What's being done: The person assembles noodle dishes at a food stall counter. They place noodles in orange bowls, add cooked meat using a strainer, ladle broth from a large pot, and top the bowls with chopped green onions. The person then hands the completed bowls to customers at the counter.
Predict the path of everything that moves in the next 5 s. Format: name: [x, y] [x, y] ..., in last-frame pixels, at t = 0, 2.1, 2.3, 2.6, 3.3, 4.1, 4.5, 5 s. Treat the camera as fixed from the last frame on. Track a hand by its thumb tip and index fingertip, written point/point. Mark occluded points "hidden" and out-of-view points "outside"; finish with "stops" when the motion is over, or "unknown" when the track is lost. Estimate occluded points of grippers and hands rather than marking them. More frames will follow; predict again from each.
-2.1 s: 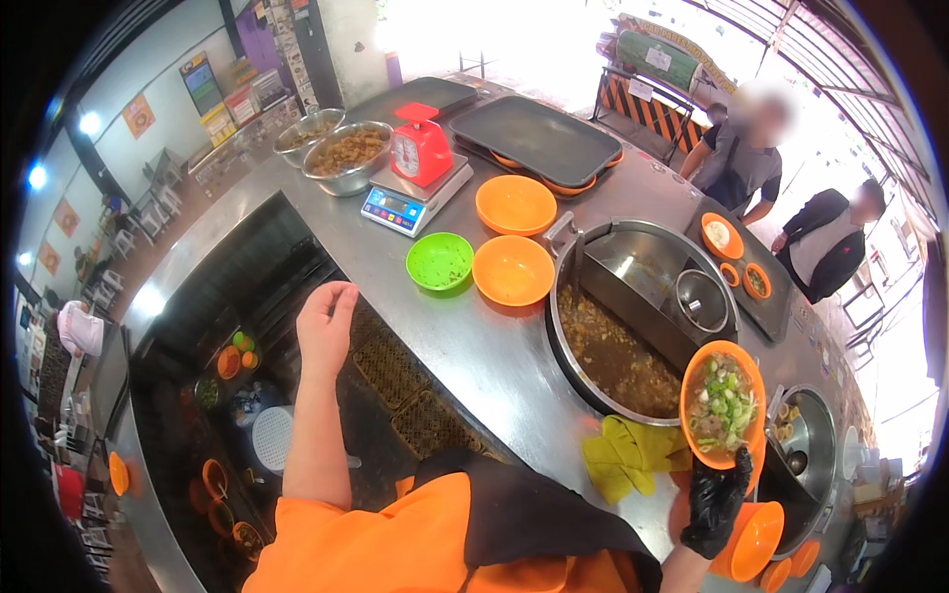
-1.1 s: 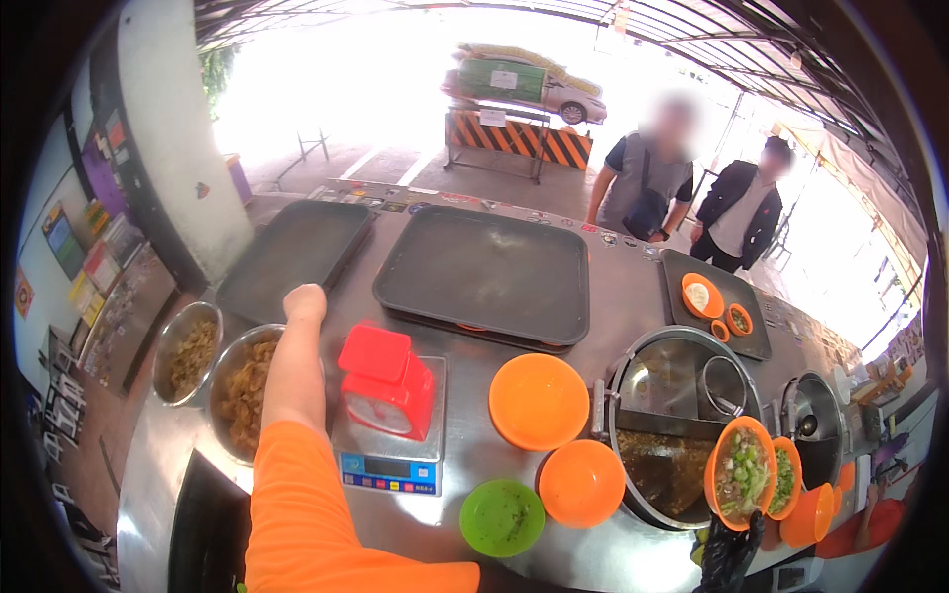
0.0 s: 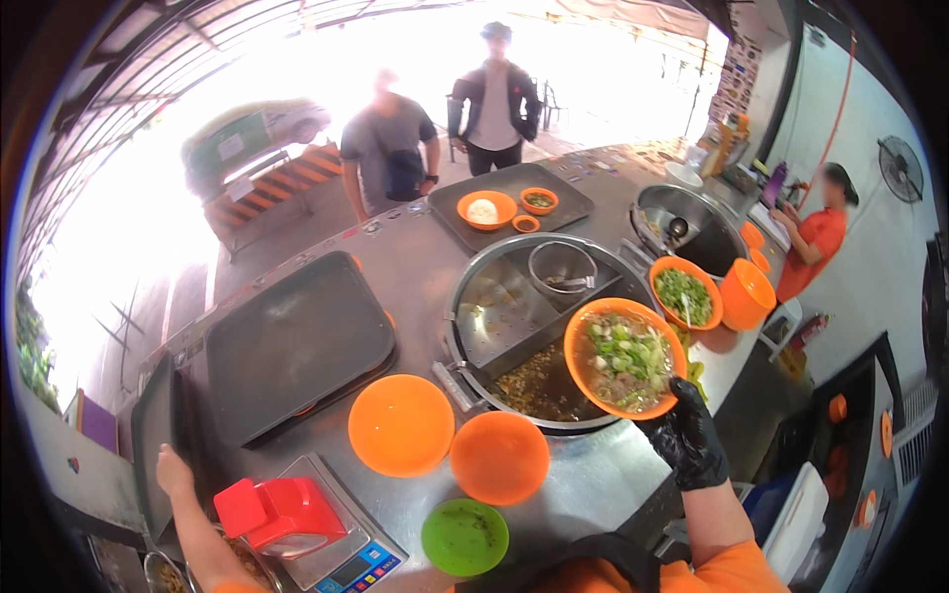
orange bowl of noodle soup with green onions: [624, 359] [808, 317] [807, 304] [803, 278] [778, 229] [748, 206] [741, 202] [706, 177]
dark gray serving tray: [156, 442] hidden [711, 145] [725, 153] [695, 158] [614, 166] [609, 173] [609, 173]
right hand: [677, 379]/[653, 366] [826, 334]/[816, 329] [825, 317]/[817, 313] [822, 289]/[813, 287] [796, 233]/[782, 232] [767, 205]/[751, 207] [759, 199]/[744, 202] [723, 179]/[711, 180]

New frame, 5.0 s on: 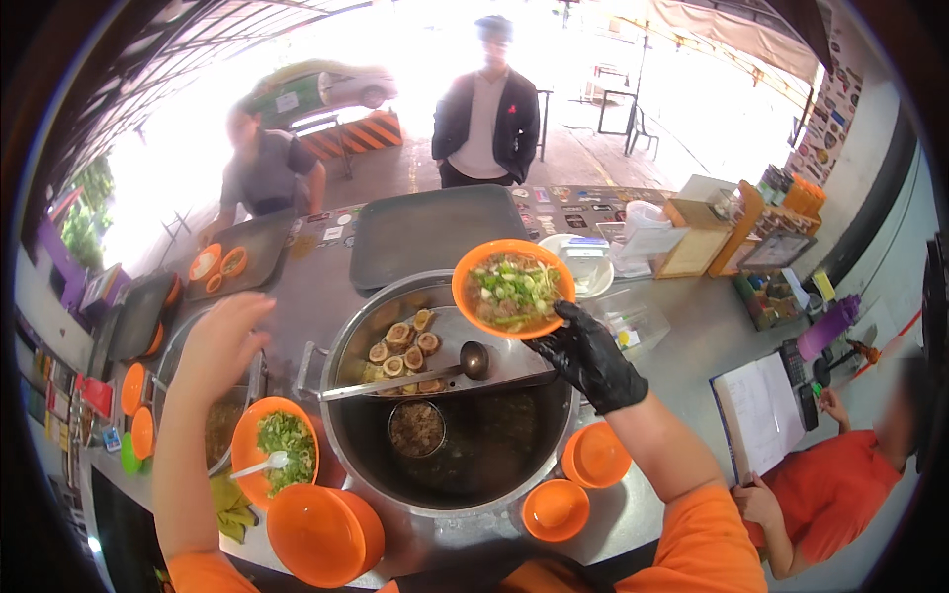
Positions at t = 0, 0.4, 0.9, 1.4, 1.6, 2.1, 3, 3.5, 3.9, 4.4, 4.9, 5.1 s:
orange bowl of noodle soup with green onions: [513, 289] [452, 227] [442, 223] [444, 226] [444, 227] [440, 203] stops
small yellow token: [695, 482] [695, 482] [695, 482] [695, 482] [695, 482] [695, 482] [695, 482] [672, 478] [653, 474] [681, 417] hidden hidden
left hand: [259, 343]/[265, 309] [222, 553]/[198, 538] [287, 581]/[287, 579] outside/[292, 592] outside/[295, 591] [266, 583]/[256, 574] [668, 511]/[673, 502] [675, 472]/[674, 458] [643, 481]/[640, 468] [666, 418]/[660, 408] [605, 311]/[600, 309] [608, 313]/[603, 310]
right hand: [561, 305]/[542, 297] [483, 236]/[474, 234] [463, 227]/[457, 222] [459, 231]/[455, 228] [463, 228]/[457, 229] [418, 174]/[423, 214] [726, 520]/[734, 505] [722, 499]/[729, 483] [705, 472]/[713, 457] stops

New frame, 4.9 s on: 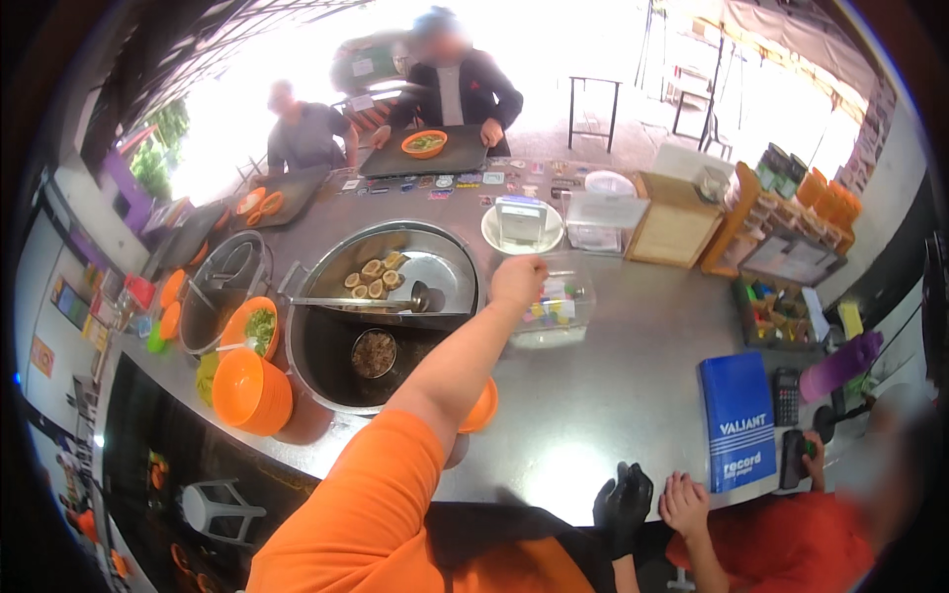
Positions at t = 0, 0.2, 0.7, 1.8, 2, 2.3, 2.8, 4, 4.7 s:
left hand: [544, 276]/[542, 274] [549, 279]/[546, 276] [548, 278]/[548, 277] [188, 516]/[192, 514] [191, 566]/[194, 564] outside [139, 544]/[138, 542] [112, 501]/[115, 503] [125, 548]/[130, 549]
right hand: [618, 481]/[629, 468] [619, 481]/[627, 469] [633, 475]/[632, 467] [185, 379]/[169, 345] [140, 421]/[120, 409] [124, 450]/[107, 458] [95, 388]/[82, 393] [126, 479]/[125, 467] [135, 481]/[138, 469]

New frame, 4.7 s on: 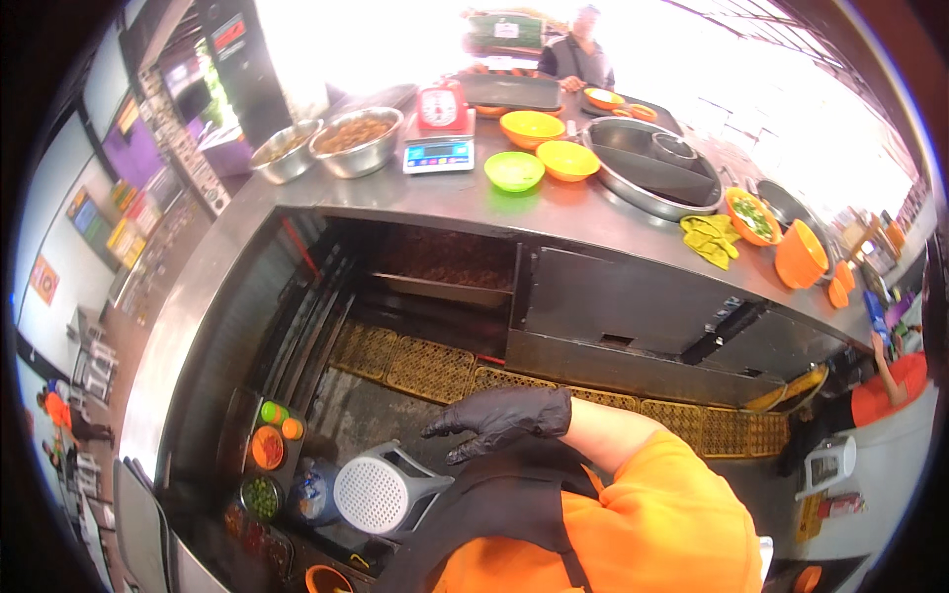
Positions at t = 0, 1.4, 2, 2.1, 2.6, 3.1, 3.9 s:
dark gray serving tray: [507, 89] [507, 89] [507, 89] [507, 89] [498, 94] [486, 103] [500, 90]
shallow orange bowl for meat: hidden hidden hidden hidden [564, 118] [556, 128] [597, 114]
portion of cooked meat pieces: hidden hidden hidden hidden hidden [557, 133] [595, 120]
left hand: outside [558, 234]/[560, 222] [417, 57]/[421, 61] [425, 82]/[422, 87] [436, 105]/[435, 97] [412, 104]/[417, 102] [445, 24]/[447, 18]
right hand: [453, 465]/[428, 432] [644, 203]/[648, 204] [567, 111]/[574, 114] [562, 118]/[568, 118] [573, 124]/[575, 129] [571, 131]/[579, 132] [625, 113]/[628, 111]

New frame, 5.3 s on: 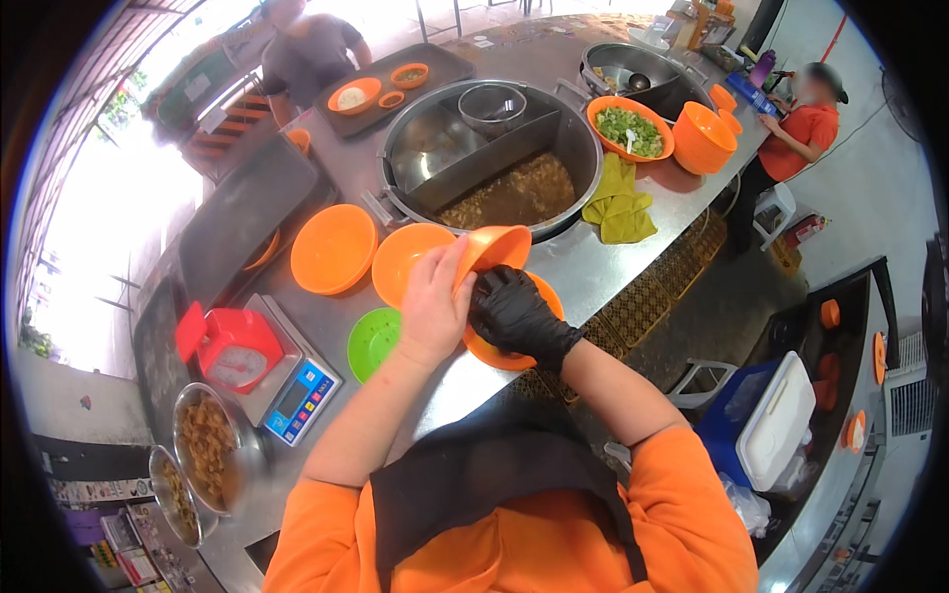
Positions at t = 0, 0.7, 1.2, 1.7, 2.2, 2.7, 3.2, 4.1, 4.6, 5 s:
orange bowl with yellow broth: [513, 323] [503, 323] [496, 321] [616, 390] [625, 546] [575, 592] [560, 591] outside outside outside
shallow orange bowl for meat: [491, 254] [347, 243] [362, 248] hidden hidden hidden hidden hidden hidden hidden
portion of cooked meat pieces: hidden [504, 322] [498, 322] [621, 390] [631, 553] outside outside outside outside outside
left hand: [466, 273]/[457, 237] [377, 280]/[357, 266] [462, 345]/[468, 323] [575, 371]/[593, 358] [676, 493]/[679, 486] [641, 592]/[646, 588] outside/[650, 592] outside outside [705, 588]/[705, 590]
right hand: [475, 316]/[470, 299] [535, 289]/[535, 279] [528, 292]/[520, 289] [659, 412]/[647, 386] [626, 584]/[631, 564] outside outside outside outside outside

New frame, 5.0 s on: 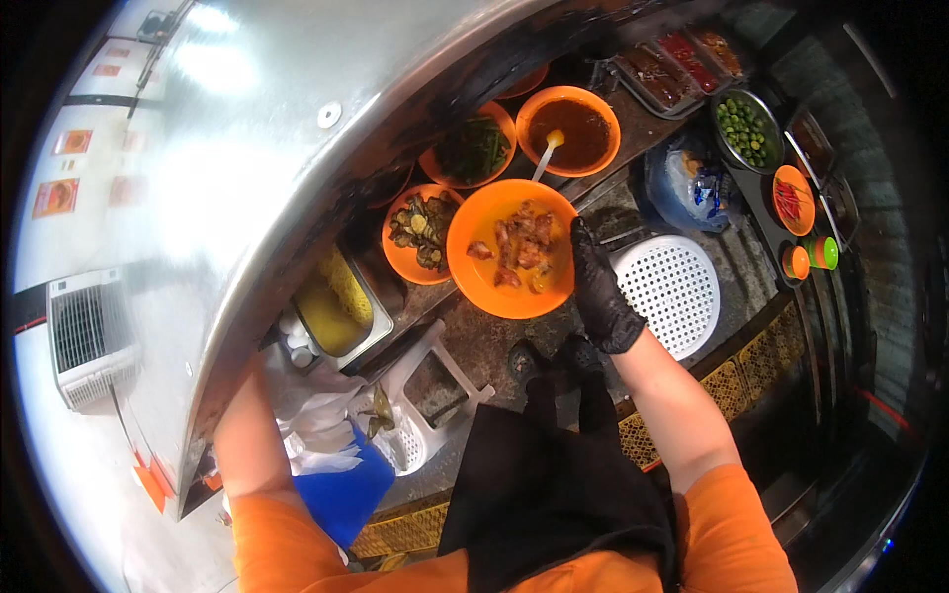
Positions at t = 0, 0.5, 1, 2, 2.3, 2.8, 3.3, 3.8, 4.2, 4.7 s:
orange bowl with yellow broth: [515, 248] [484, 239] [504, 239] [521, 248] [512, 238] [504, 246] [538, 248] [533, 264] [520, 259] [504, 257]
portion of cooked meat pieces: [520, 245] [490, 250] [510, 245] [524, 252] [516, 244] [509, 249] [542, 246] [538, 263] [524, 259] [515, 258]
metal tongs: hidden [400, 269] hidden hidden hidden [420, 248] [375, 256] [385, 242] [372, 256] [444, 287]
bunch of leafy greens: hidden [489, 233] [506, 237] [523, 247] [513, 236] [504, 247] [541, 250] [535, 267] [519, 260] [507, 261]
left hand: [278, 264]/[277, 246] [348, 309]/[356, 282] [307, 261]/[307, 244] [303, 208]/[302, 200] [281, 251]/[285, 236] [362, 295]/[370, 267] [341, 276]/[336, 270] [364, 263]/[363, 260] [334, 307]/[329, 291] [388, 335]/[392, 306]
right hand: [575, 229]/[561, 218] [541, 214]/[529, 207] [563, 221]/[546, 211] [579, 229]/[564, 221] [568, 219]/[553, 211] [560, 219]/[538, 213] [594, 228]/[569, 221] [588, 244]/[568, 239] [572, 237]/[556, 230] [557, 235]/[544, 228]

